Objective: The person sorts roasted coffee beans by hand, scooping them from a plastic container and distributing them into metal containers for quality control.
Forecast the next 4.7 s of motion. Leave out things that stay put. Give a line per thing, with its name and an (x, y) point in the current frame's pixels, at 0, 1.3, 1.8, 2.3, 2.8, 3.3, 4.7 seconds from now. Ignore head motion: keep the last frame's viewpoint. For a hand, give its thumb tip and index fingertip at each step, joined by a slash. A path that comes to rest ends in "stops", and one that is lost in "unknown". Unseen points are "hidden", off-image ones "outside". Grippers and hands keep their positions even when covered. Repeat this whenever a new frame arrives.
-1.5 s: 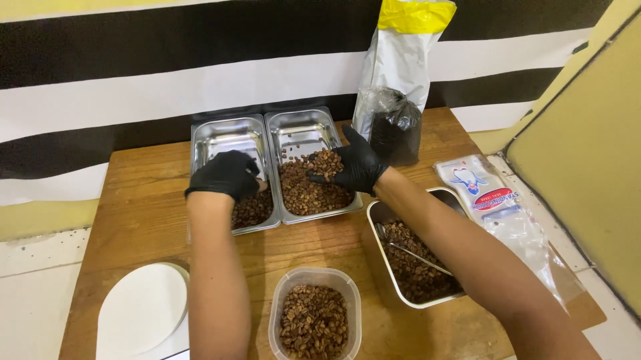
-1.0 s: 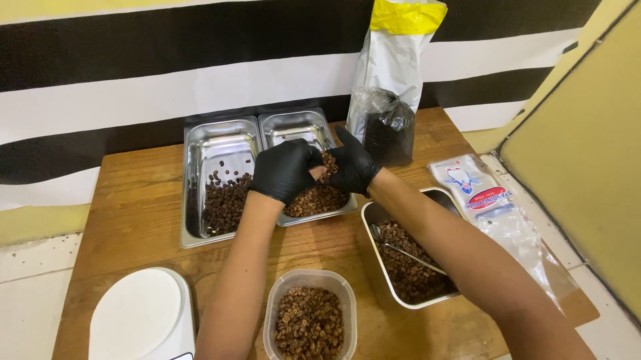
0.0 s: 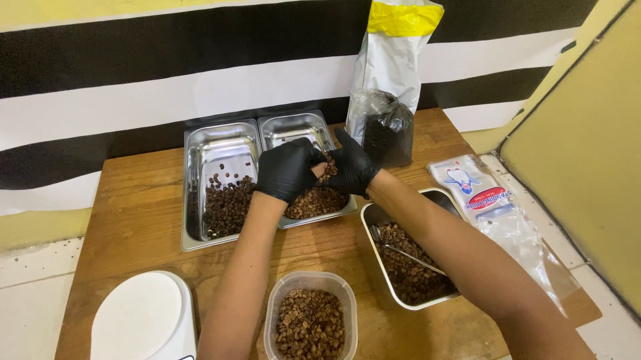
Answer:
left hand: (322, 169)/(314, 158) (319, 169)/(316, 160) (316, 166)/(315, 162) (320, 171)/(316, 168) (321, 170)/(316, 165) (313, 159)/(316, 155) (320, 176)/(318, 162)

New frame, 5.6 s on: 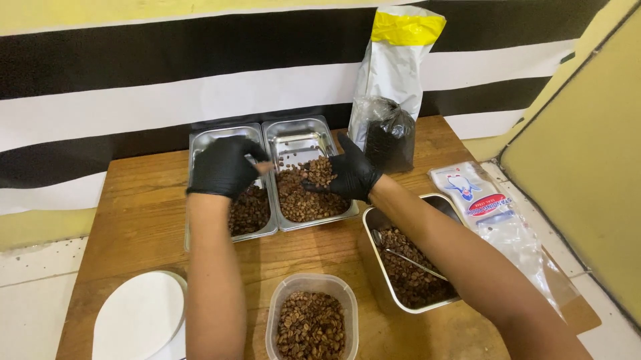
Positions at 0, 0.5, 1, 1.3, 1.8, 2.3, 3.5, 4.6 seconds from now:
left hand: (277, 166)/(271, 161) (317, 175)/(319, 168) (322, 173)/(311, 171) (323, 174)/(315, 171) (282, 168)/(277, 162) (306, 164)/(306, 156) (312, 176)/(311, 169) (244, 189)/(253, 180)

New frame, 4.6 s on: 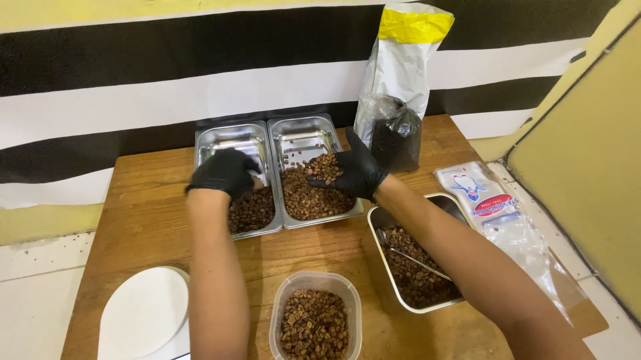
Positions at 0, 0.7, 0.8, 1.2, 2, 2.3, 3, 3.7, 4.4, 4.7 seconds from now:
left hand: (250, 187)/(259, 178) (317, 174)/(313, 170) (316, 175)/(310, 169) (268, 177)/(268, 168) (286, 176)/(285, 168) (287, 172)/(292, 166) (313, 169)/(309, 165) (312, 173)/(314, 166) (308, 167)/(305, 163) (260, 180)/(257, 171)
right hand: (343, 122)/(314, 153) (343, 123)/(316, 154) (344, 123)/(316, 154) (342, 122)/(314, 152) (336, 124)/(313, 155) (334, 119)/(309, 155) (338, 121)/(312, 153) (339, 125)/(315, 155) (328, 121)/(306, 153) (335, 120)/(311, 153)

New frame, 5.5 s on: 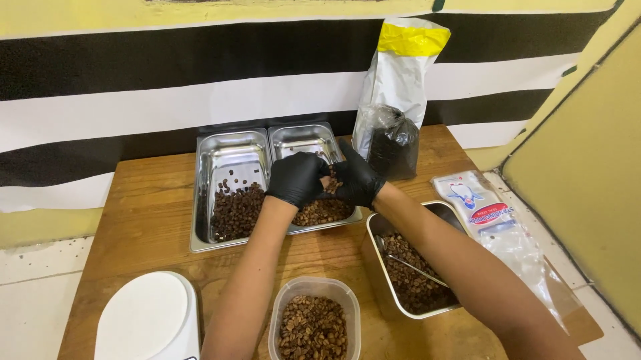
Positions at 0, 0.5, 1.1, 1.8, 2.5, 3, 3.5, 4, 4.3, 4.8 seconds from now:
left hand: (323, 180)/(321, 175) (273, 176)/(272, 170) (323, 178)/(319, 170) (303, 167)/(296, 163) (320, 179)/(319, 175) (324, 185)/(320, 177) (330, 163)/(320, 163) (311, 164)/(305, 154) (260, 187)/(265, 176) (317, 170)/(318, 164)

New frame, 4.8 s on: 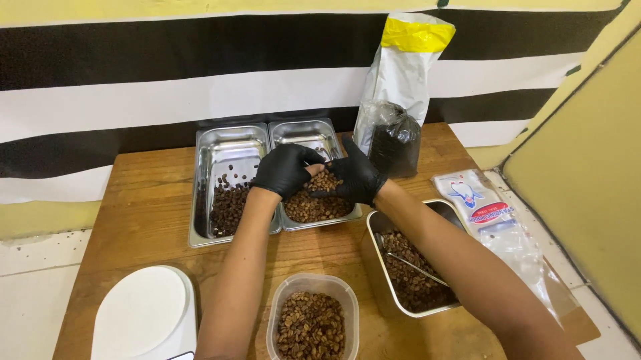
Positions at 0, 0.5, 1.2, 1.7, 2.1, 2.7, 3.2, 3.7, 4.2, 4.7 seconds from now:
left hand: (319, 165)/(320, 158) (327, 169)/(329, 164) (327, 163)/(327, 159) (303, 163)/(301, 156) (281, 179)/(285, 171) (320, 185)/(321, 172) (308, 172)/(313, 161) (318, 173)/(323, 166) (312, 169)/(316, 160) (310, 168)/(312, 162)
right hand: (342, 129)/(313, 163) (346, 126)/(310, 156) (348, 129)/(312, 153) (334, 126)/(307, 164) (334, 127)/(307, 164) (350, 128)/(322, 158) (351, 121)/(319, 153) stops

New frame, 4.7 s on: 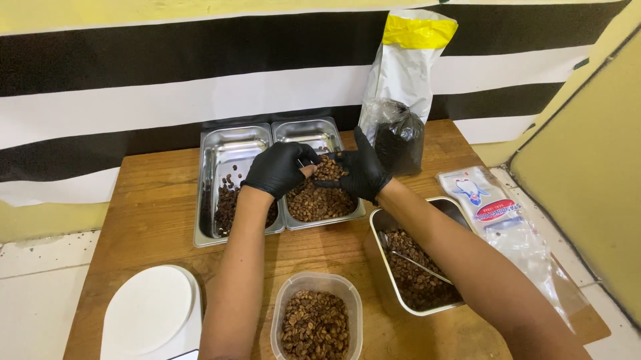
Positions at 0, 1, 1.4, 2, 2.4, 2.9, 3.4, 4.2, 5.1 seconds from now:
left hand: (312, 167)/(314, 161) (316, 182)/(319, 166) (319, 182)/(318, 168) (325, 179)/(326, 169) (336, 176)/(329, 171) (332, 175)/(324, 170) (273, 164)/(267, 156) (295, 203)/(292, 189) (306, 170)/(306, 160)

